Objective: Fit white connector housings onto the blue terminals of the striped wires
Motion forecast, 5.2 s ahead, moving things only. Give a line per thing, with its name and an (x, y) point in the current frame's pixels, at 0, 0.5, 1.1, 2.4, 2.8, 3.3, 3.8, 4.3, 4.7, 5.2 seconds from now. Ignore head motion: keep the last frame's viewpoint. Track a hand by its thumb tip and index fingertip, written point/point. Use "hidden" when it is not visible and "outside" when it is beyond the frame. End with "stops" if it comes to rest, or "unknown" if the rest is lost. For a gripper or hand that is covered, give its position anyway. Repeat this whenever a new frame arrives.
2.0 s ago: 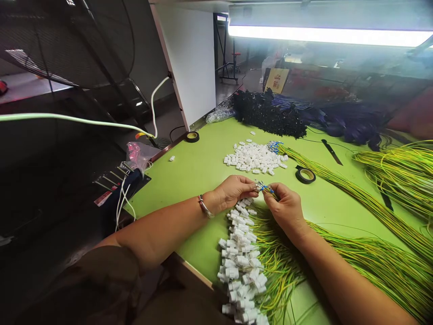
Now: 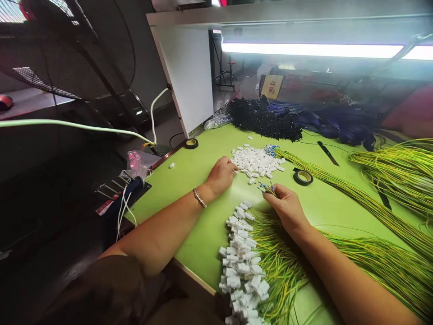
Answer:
bunch of striped wires with blue terminals: (267, 189) (268, 192) (263, 196) (262, 193) (268, 184) (271, 187) stops
white connector housing: (235, 169) (254, 184) (252, 192) (254, 189) hidden hidden hidden hidden hidden hidden
white connector housing: hidden hidden hidden hidden (250, 179) (249, 189) (252, 183) (256, 186) (260, 190) (260, 189)
left hand: (235, 172)/(239, 171) (258, 186)/(258, 187) (257, 194)/(259, 194) (256, 196)/(256, 198) (253, 183)/(251, 181) (251, 192)/(254, 193) (255, 183)/(254, 182) (259, 188)/(257, 184) (261, 193)/(259, 187) (262, 189)/(259, 186)
right hand: (263, 194)/(268, 199) (265, 196)/(269, 203) (263, 199)/(262, 202) (261, 196)/(263, 202) (266, 188)/(267, 189) (267, 193)/(270, 197) (264, 191)/(270, 200) (266, 194)/(273, 202) (265, 194)/(269, 201) (263, 193)/(270, 203)

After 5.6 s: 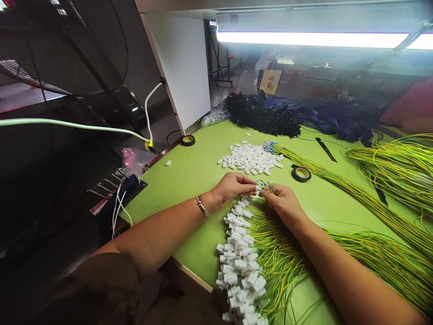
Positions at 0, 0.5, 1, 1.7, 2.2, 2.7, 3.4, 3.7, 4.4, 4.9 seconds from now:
white connector housing: (258, 189) (254, 204) (253, 213) (253, 213) (253, 213) hidden hidden hidden hidden hidden
white connector housing: hidden hidden (226, 162) (256, 187) (251, 183) (257, 193) (253, 186) (252, 185) (256, 189) (254, 189)
left hand: (262, 189)/(258, 186) (259, 207)/(259, 203) (228, 165)/(225, 162) (260, 191)/(258, 189) (254, 185)/(255, 181) (260, 195)/(263, 191) (256, 182)/(252, 183) (256, 181)/(253, 184) (258, 188)/(254, 191) (258, 195)/(255, 198)
right hand: (259, 190)/(269, 200) (264, 184)/(270, 194) (261, 186)/(261, 195) (261, 193)/(263, 199) (262, 189)/(269, 198) (261, 190)/(265, 198) (262, 193)/(264, 199) (263, 192)/(267, 200) (262, 194)/(264, 201) (259, 192)/(262, 200)

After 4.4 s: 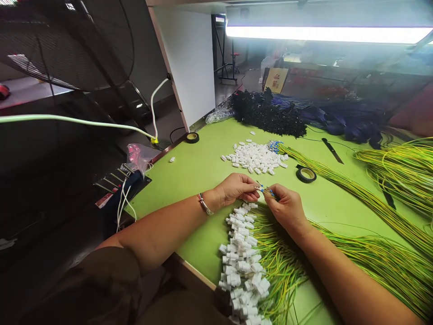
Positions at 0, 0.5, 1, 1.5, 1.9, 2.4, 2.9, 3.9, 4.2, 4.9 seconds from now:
bunch of striped wires with blue terminals: (270, 192) (269, 191) (271, 185) (275, 185) (273, 185) (274, 186) (272, 186) (271, 182) (266, 185) (270, 187)
white connector housing: hidden hidden (236, 161) (249, 173) (257, 181) (256, 182) (260, 187) hidden hidden hidden
white connector housing: hidden hidden hidden hidden hidden hidden hidden hidden (225, 159) (260, 188)
left hand: (262, 187)/(258, 190) (262, 195)/(259, 198) (236, 164)/(239, 165) (251, 175)/(251, 175) (259, 182)/(257, 178) (258, 184)/(258, 175) (261, 187)/(260, 182) (229, 158)/(231, 156) (224, 161)/(227, 161) (266, 186)/(262, 189)
right hand: (266, 193)/(268, 200) (263, 191)/(266, 199) (264, 188)/(266, 193) (265, 188)/(266, 194) (265, 187)/(270, 197) (265, 188)/(266, 197) (264, 189)/(266, 199) (266, 186)/(263, 186) (262, 188)/(266, 191) (264, 193)/(266, 198)

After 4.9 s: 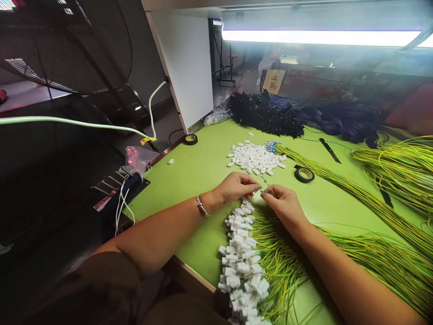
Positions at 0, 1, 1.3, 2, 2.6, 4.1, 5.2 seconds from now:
white connector housing: (258, 189) (257, 187) (259, 189) (259, 200) hidden hidden hidden
white connector housing: hidden hidden hidden hidden (233, 165) (261, 193) (255, 212)
left hand: (264, 187)/(261, 189) (262, 190)/(261, 181) (263, 192)/(261, 183) (255, 203)/(263, 202) (231, 167)/(234, 165) (264, 191)/(260, 188) (253, 206)/(256, 206)
right hand: (263, 193)/(265, 198) (262, 192)/(264, 202) (260, 191)/(263, 201) (267, 184)/(268, 192) (265, 190)/(268, 191) (264, 195)/(267, 204) (272, 182)/(271, 182)

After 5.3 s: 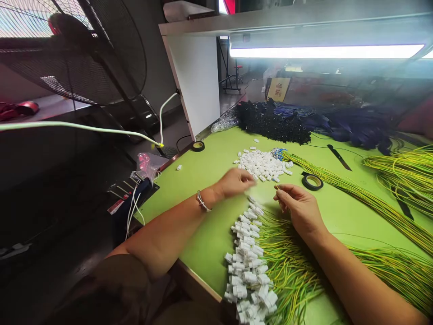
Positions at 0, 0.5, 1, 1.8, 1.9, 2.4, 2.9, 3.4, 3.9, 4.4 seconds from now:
bunch of striped wires with blue terminals: (277, 188) (269, 193) (270, 196) (270, 198) (270, 200) (269, 199) (268, 199) (267, 200) hidden hidden
bundle of striped wires with white connectors: (281, 259) (281, 259) (281, 259) (281, 259) (281, 259) (281, 259) (281, 259) (281, 259) (281, 259) (305, 269)
white connector housing: hidden (244, 174) (258, 184) (263, 193) (266, 197) (266, 198) (265, 197) (264, 200) (256, 196) hidden
left hand: (251, 186)/(255, 187) (242, 176)/(247, 177) (259, 183)/(259, 180) (266, 194)/(265, 189) (267, 198)/(266, 192) (269, 198)/(266, 194) (269, 197)/(266, 193) (270, 201)/(266, 198) (253, 193)/(259, 193) (276, 229)/(276, 225)
right hand: (276, 190)/(276, 189) (270, 195)/(269, 199) (270, 196)/(271, 206) (270, 198)/(272, 209) (269, 199)/(272, 209) (268, 197)/(270, 209) (266, 200)/(269, 211) (266, 200)/(271, 212) (289, 182)/(283, 182) (336, 291)/(338, 278)

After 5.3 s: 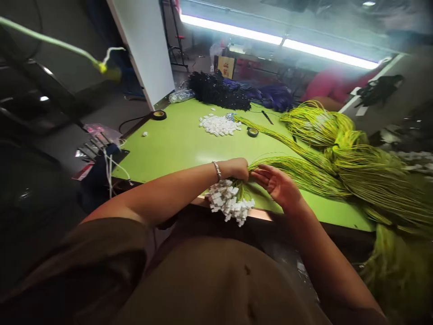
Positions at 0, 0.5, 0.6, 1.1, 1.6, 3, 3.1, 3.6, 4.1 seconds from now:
bundle of striped wires with white connectors: (271, 166) (280, 152) (281, 148) (264, 159) (256, 161) (264, 160) (266, 161) (266, 152) (267, 154)
black tape roll: (252, 132) (252, 132) (252, 132) (252, 132) (251, 132) (247, 173) (247, 172) (247, 141) (257, 171)
left hand: (244, 182)/(244, 179) (255, 166)/(259, 162) (256, 166)/(258, 161) (238, 168)/(237, 168) (234, 168)/(234, 170) (236, 167)/(241, 167) (237, 164)/(242, 164) (238, 156)/(244, 154) (244, 158)/(250, 153)
right hand: (270, 168)/(262, 167) (294, 147)/(278, 149) (299, 143)/(283, 141) (259, 167)/(251, 172) (247, 137)/(246, 134) (249, 168)/(249, 173) (250, 169)/(251, 173) (243, 135)/(246, 139) (248, 168)/(248, 167)

